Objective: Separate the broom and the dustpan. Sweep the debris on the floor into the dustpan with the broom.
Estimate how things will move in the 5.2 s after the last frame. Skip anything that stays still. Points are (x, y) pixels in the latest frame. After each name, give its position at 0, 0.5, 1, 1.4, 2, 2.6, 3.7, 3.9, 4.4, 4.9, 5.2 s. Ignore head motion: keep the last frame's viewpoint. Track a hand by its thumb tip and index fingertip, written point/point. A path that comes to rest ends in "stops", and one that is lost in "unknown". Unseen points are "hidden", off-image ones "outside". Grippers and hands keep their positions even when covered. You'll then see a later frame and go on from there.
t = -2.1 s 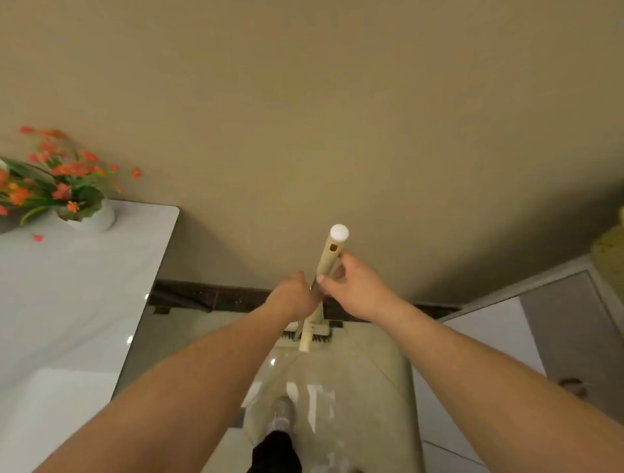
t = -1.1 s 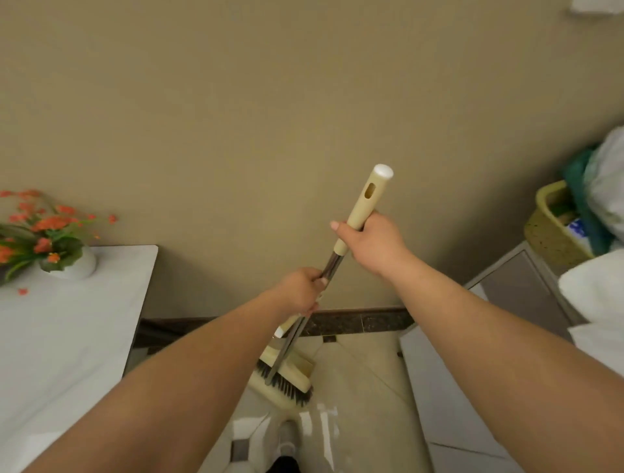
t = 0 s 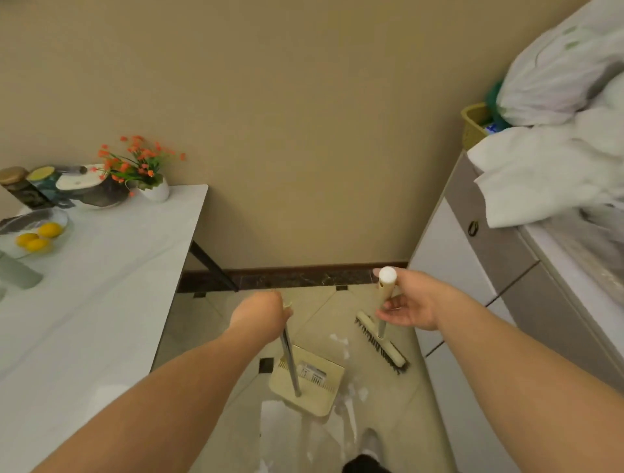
cream broom with metal pole: (382, 330) (343, 377) (315, 383) (303, 397) (321, 431) (334, 430) outside outside outside outside outside
cream long-handled dustpan: (303, 377) (266, 419) (272, 413) (271, 418) (281, 432) (273, 438) outside outside outside outside outside
white paper scraps: (348, 371) (348, 371) (348, 371) (284, 402) (286, 428) (278, 433) outside outside outside outside outside
left hand: (290, 307)/(279, 310) (258, 375)/(246, 376) (246, 398)/(245, 386) (245, 398)/(245, 393) (262, 409)/(263, 400) (250, 427)/(245, 423) outside outside outside outside outside
right hand: (372, 272)/(376, 288) (347, 392)/(349, 390) (335, 439)/(331, 441) (357, 448)/(352, 450) outside outside outside outside outside outside outside

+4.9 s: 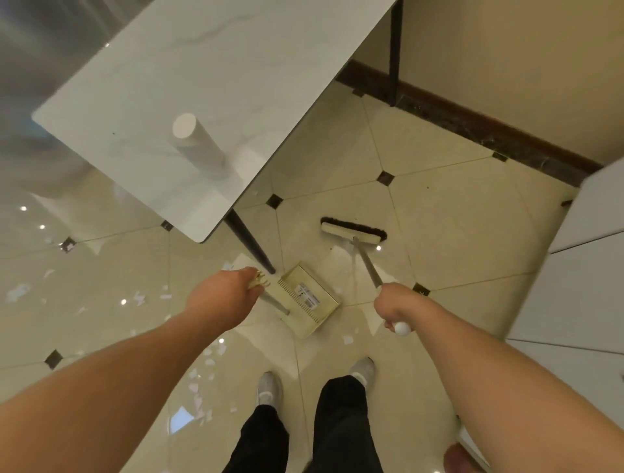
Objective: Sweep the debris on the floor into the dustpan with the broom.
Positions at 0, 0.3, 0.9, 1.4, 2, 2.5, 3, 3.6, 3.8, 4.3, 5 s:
cream broom with metal pole: (364, 257) (348, 282) (263, 319) (253, 342) (291, 409) (241, 435) (234, 444) (220, 387) (186, 421) (183, 454) outside
cream long-handled dustpan: (300, 298) (273, 313) (170, 331) (167, 331) (189, 374) (206, 394) (200, 414) (156, 406) (143, 401) (96, 401) (93, 465)
white paper scraps: (306, 295) (282, 309) (184, 327) (181, 328) (205, 374) (219, 394) (217, 411) (174, 399) (160, 395) (113, 401) (110, 465)
left hand: (262, 280)/(257, 276) (242, 285)/(243, 277) (150, 301)/(154, 299) (150, 310)/(160, 303) (173, 352)/(179, 345) (197, 369)/(202, 359) (173, 383)/(171, 376) (109, 385)/(108, 379) (109, 372)/(111, 366) (82, 381)/(89, 371) (81, 443)/(108, 425)
right hand: (382, 306)/(379, 306) (391, 328)/(389, 323) (267, 392)/(278, 378) (247, 413)/(258, 396) outside/(282, 471) outside outside (213, 454)/(203, 468) outside outside outside

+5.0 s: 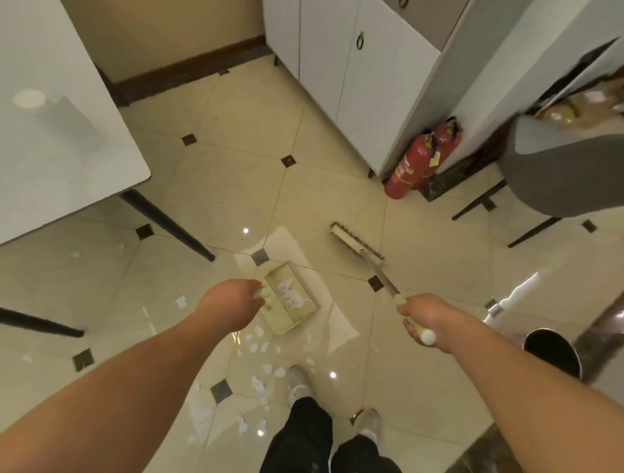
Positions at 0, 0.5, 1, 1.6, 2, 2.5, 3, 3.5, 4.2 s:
cream broom with metal pole: (375, 268) (443, 335) (548, 439) (571, 457) outside outside outside outside outside
cream long-handled dustpan: (285, 298) (377, 336) (440, 390) (470, 440) (467, 471) outside outside outside (90, 471)
white paper scraps: (292, 295) (385, 338) (448, 392) (477, 443) (475, 472) outside outside outside (118, 457)
left hand: (263, 296)/(261, 286) (359, 317)/(355, 306) (419, 360)/(409, 352) (452, 409)/(438, 395) (435, 422)/(421, 417) (246, 458)/(236, 451) outside/(94, 463) outside outside
right hand: (400, 311)/(399, 310) (508, 401)/(504, 406) (523, 467)/(519, 464) outside outside outside outside outside outside

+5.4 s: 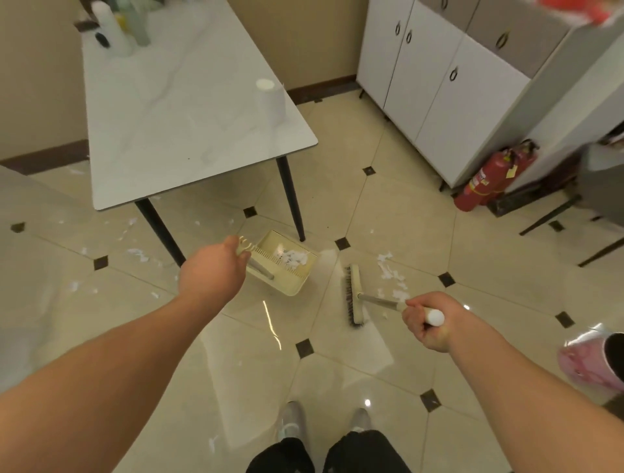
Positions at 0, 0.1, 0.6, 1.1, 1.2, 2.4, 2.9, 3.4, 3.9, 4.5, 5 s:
cream broom with metal pole: (372, 299) (350, 291) (309, 260) (420, 235) (433, 231) (451, 208) (434, 228) (461, 239) (457, 236) (405, 249) (424, 258)
cream long-handled dustpan: (280, 262) (272, 257) (276, 211) (349, 208) (360, 209) (383, 196) (402, 211) (411, 221) (408, 223) (375, 226) (356, 228)
white paper scraps: (293, 257) (285, 251) (288, 206) (358, 205) (371, 207) (388, 199) (409, 214) (415, 226) (413, 228) (379, 229) (361, 232)
left hand: (245, 246)/(238, 244) (235, 243)/(227, 241) (232, 209)/(222, 212) (319, 193)/(307, 193) (332, 190)/(321, 189) (382, 182)/(382, 182) (399, 191)/(397, 191) (404, 202)/(400, 202) (407, 199)/(402, 198) (380, 204)/(376, 204) (355, 200)/(353, 202)
right hand: (405, 308)/(407, 310) (387, 300)/(391, 302) (330, 261)/(334, 263) (454, 247)/(459, 247) (467, 243)/(470, 244) (469, 247)/(463, 258) (426, 261)/(423, 259) (450, 279)/(449, 277) (454, 283)/(453, 287) (400, 284)/(396, 287) (406, 297)/(403, 290)

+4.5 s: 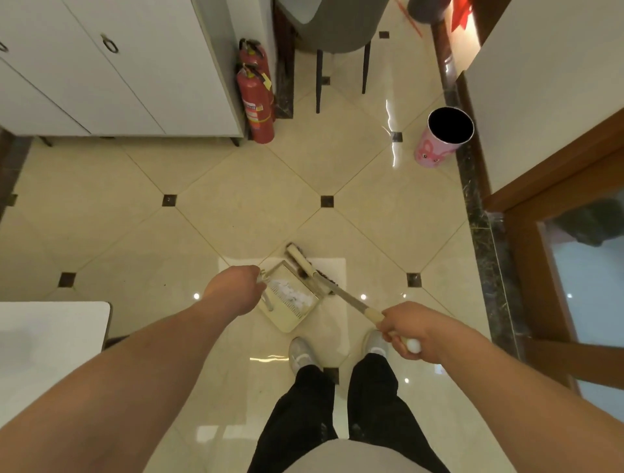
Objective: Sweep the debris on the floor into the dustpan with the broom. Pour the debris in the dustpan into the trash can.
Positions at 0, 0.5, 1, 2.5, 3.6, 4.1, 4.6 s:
cream broom with metal pole: (337, 290) (369, 289) (332, 373) outside outside outside outside
cream long-handled dustpan: (286, 297) (284, 335) (285, 381) outside outside outside outside
white paper scraps: (292, 295) (287, 301) (290, 337) (453, 104) (477, 88) (480, 93) (480, 116)
left hand: (261, 277)/(255, 277) (247, 320)/(244, 318) (253, 372)/(244, 361) outside outside outside outside
right hand: (382, 330)/(378, 330) (404, 338)/(397, 339) (379, 421)/(376, 420) outside outside outside outside

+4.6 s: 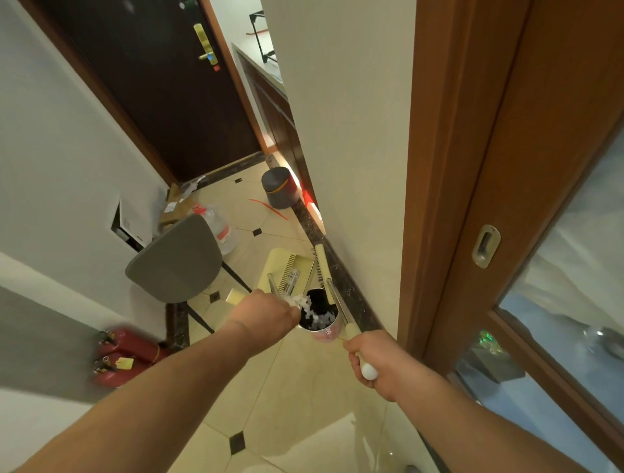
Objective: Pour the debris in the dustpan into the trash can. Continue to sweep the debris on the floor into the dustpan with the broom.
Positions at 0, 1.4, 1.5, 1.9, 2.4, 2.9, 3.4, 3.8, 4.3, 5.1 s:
cream broom with metal pole: (337, 297) (276, 327) (263, 350) (313, 472) outside outside outside outside hidden hidden
cream long-handled dustpan: (285, 278) (211, 367) (202, 412) outside outside outside outside hidden hidden hidden
left hand: (277, 319)/(285, 304) (199, 378)/(194, 362) (181, 417)/(169, 410) outside outside outside unknown
right hand: (346, 347)/(345, 345) (300, 378)/(299, 376) (298, 402)/(297, 399) outside outside outside outside unknown

